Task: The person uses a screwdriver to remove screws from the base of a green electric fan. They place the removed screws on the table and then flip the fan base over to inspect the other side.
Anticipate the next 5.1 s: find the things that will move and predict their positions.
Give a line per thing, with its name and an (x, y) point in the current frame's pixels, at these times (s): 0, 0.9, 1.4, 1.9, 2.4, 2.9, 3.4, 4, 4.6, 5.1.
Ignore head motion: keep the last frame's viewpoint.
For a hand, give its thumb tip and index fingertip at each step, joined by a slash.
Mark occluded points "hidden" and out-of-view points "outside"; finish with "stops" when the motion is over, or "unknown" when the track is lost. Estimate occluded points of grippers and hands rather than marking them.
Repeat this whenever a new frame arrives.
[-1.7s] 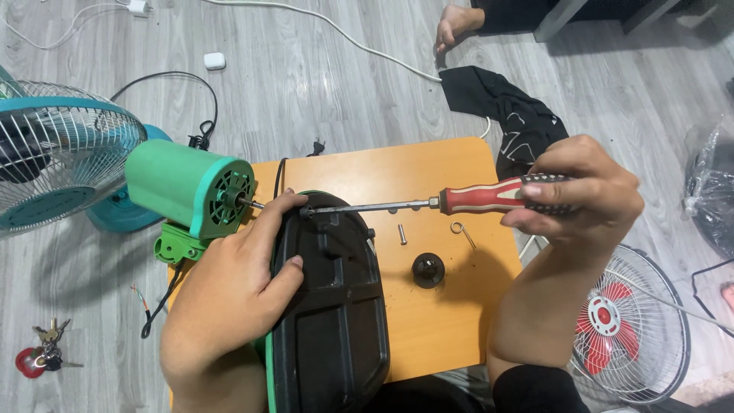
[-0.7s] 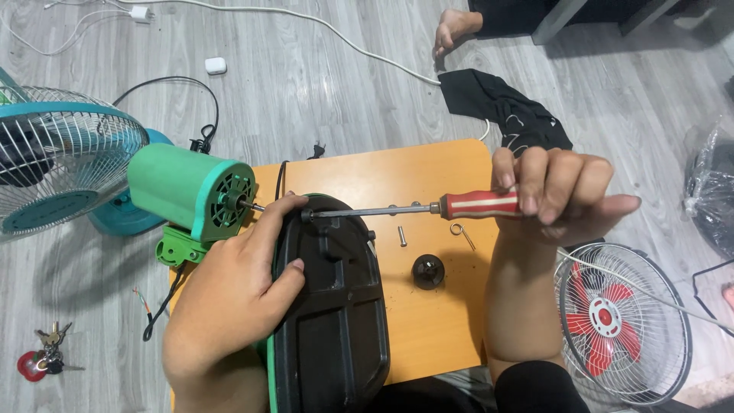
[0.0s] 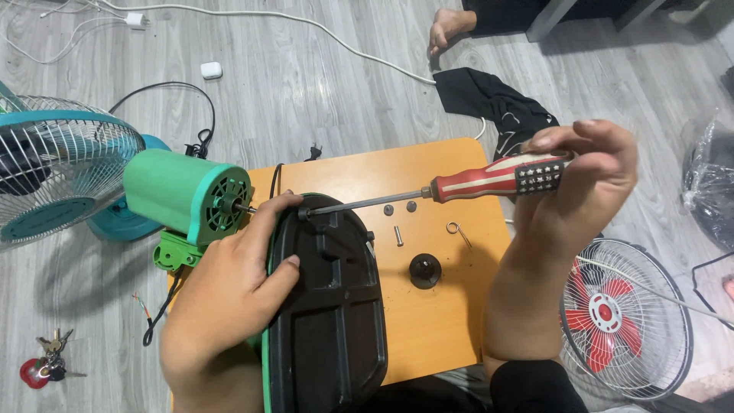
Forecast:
screwdriver with stars-and-stripes handle: (443, 188) (441, 193) (440, 194) (441, 193) (443, 185) (444, 196) (439, 186) (439, 190) (450, 201) (433, 203)
right hand: (600, 173)/(585, 129) (549, 158)/(512, 149) (518, 206)/(531, 189) (511, 204)/(547, 213) (568, 147)/(560, 106) (532, 221)/(524, 164) (509, 170)/(528, 104) (548, 180)/(597, 169) (633, 186)/(519, 165) (538, 197)/(511, 184)

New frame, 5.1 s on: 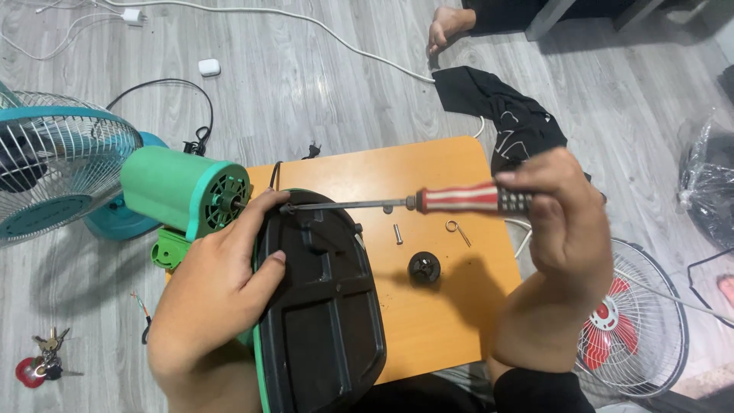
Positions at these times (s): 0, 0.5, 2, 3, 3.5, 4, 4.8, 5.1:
screwdriver with stars-and-stripes handle: (428, 201) (428, 194) (437, 210) (441, 209) (440, 214) (444, 204) (467, 225) (449, 228)
green electric fan with black-bottomed base: (312, 294) (313, 294) (312, 297) (314, 293) (316, 289) (315, 285) (324, 287) (326, 283)
small silver screw: (287, 208) (289, 210) (296, 210) (303, 213) (305, 218) (300, 211) (309, 219) (307, 222)
left hand: (270, 265)/(280, 196) (275, 268)/(282, 197) (283, 254)/(301, 197) (284, 260)/(307, 191) (290, 269)/(313, 189) (282, 264)/(307, 187) (291, 241)/(311, 216) (292, 239)/(309, 212)
right hand: (531, 194)/(505, 182) (536, 209)/(566, 203) (515, 249)/(528, 210) (494, 247)/(475, 192) (480, 228)/(474, 210) (479, 234)/(503, 177) (559, 225)/(555, 215) (536, 221)/(532, 213)

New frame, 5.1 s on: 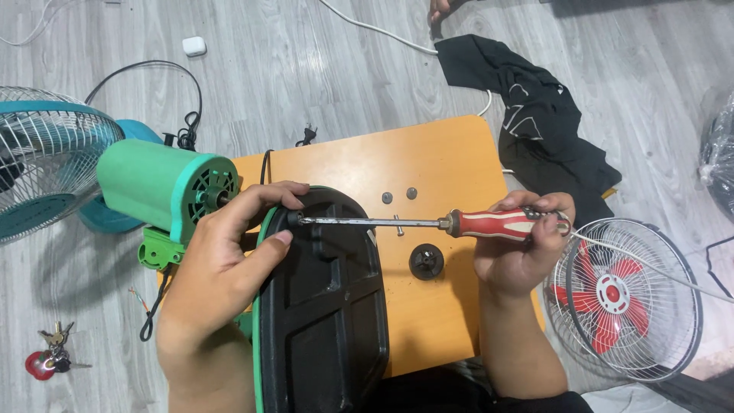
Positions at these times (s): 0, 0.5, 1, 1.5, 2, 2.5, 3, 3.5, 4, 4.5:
screwdriver with stars-and-stripes handle: (452, 224) (448, 218) (453, 219) (458, 222) (458, 224) (464, 236) (469, 207) (470, 197) (469, 195) (468, 185)
left hand: (279, 244)/(296, 214) (278, 247)/(297, 216) (279, 245)/(295, 216) (283, 247)/(300, 218) (283, 247)/(300, 218) (283, 247)/(301, 218) (278, 243)/(297, 212) (278, 244)/(296, 201) (280, 243)/(296, 203) (276, 239)/(286, 192)
right hand: (548, 216)/(543, 207) (543, 211)/(540, 203) (554, 212)/(549, 201) (559, 217)/(553, 207) (561, 218)/(554, 206) (558, 247)/(564, 231) (602, 223)/(580, 165) (546, 214)/(596, 231) (671, 155)/(633, 170) (560, 199)/(562, 166)

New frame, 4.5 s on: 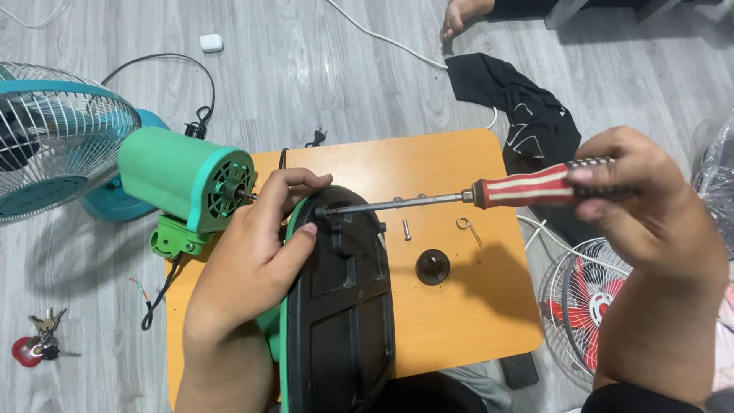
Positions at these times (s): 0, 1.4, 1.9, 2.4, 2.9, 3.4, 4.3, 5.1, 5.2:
screwdriver with stars-and-stripes handle: (487, 193) (488, 186) (484, 165) (486, 169) (482, 176) (491, 183) (486, 190) (484, 177) (486, 183)
right hand: (577, 212)/(582, 180) (586, 198)/(567, 148) (559, 136)/(543, 99) (547, 185)/(529, 125) (540, 169)/(542, 173) outside/(706, 146) (569, 208)/(597, 200) (614, 153)/(595, 119) (605, 179)/(605, 128)

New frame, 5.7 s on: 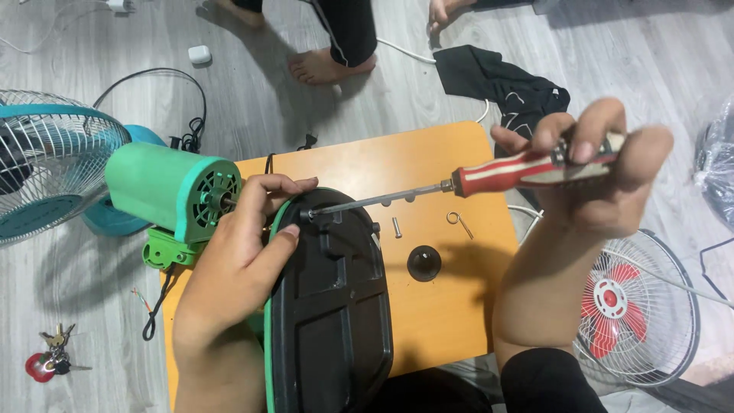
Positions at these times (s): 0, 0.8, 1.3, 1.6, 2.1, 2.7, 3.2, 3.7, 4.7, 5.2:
screwdriver with stars-and-stripes handle: (468, 181) (468, 187) (464, 165) (462, 159) (466, 178) (469, 177) (475, 171) (468, 148) (479, 164) (479, 177)
left hand: (286, 237)/(295, 194) (287, 237)/(306, 210) (290, 236)/(309, 213) (289, 236)/(310, 214) (291, 235)/(310, 213) (289, 234)/(306, 214) (290, 236)/(309, 212) (295, 236)/(310, 211) (293, 235)/(305, 208) (290, 235)/(302, 208)
right hand: (578, 209)/(625, 185) (630, 159)/(621, 173) (554, 156)/(544, 120) (541, 159)/(557, 131) (724, 95)/(665, 166) (588, 155)/(584, 119) (579, 179)/(656, 157) (597, 65)/(576, 58) (650, 96)/(611, 69) (655, 159)/(613, 148)

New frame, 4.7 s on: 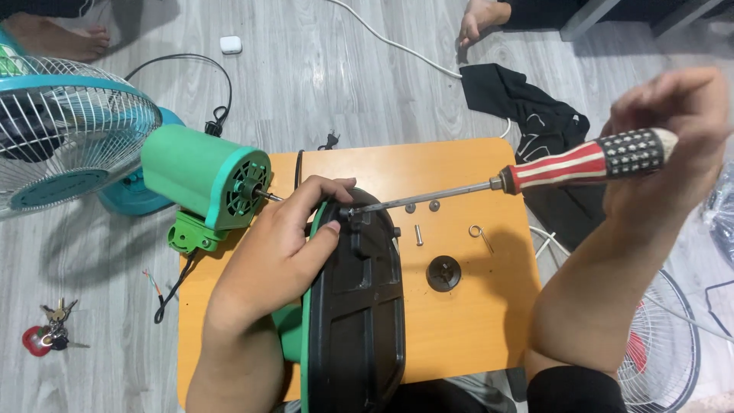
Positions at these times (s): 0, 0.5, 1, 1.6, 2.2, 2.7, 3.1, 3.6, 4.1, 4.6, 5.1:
screwdriver with stars-and-stripes handle: (515, 179) (513, 192) (511, 191) (510, 188) (501, 182) (510, 191) (509, 201) (507, 187) (505, 175) (541, 181) (438, 223)
left hand: (329, 233)/(342, 207) (327, 232)/(340, 206) (326, 232)/(339, 207) (327, 234)/(348, 218) (325, 232)/(345, 211) (323, 234)/(349, 216) (320, 232)/(346, 214) (320, 230)/(344, 204) (322, 231)/(345, 197) (322, 230)/(341, 209) (328, 227)/(348, 185)
right hand: (704, 129)/(659, 98) (700, 190)/(656, 176) (653, 165)/(658, 148) (652, 208)/(650, 162) (664, 151)/(625, 133) (618, 197)/(692, 167) (669, 185)/(690, 151) (648, 217)/(681, 169) (603, 177)/(668, 111) (653, 169)/(733, 137) (396, 245)/(398, 207)

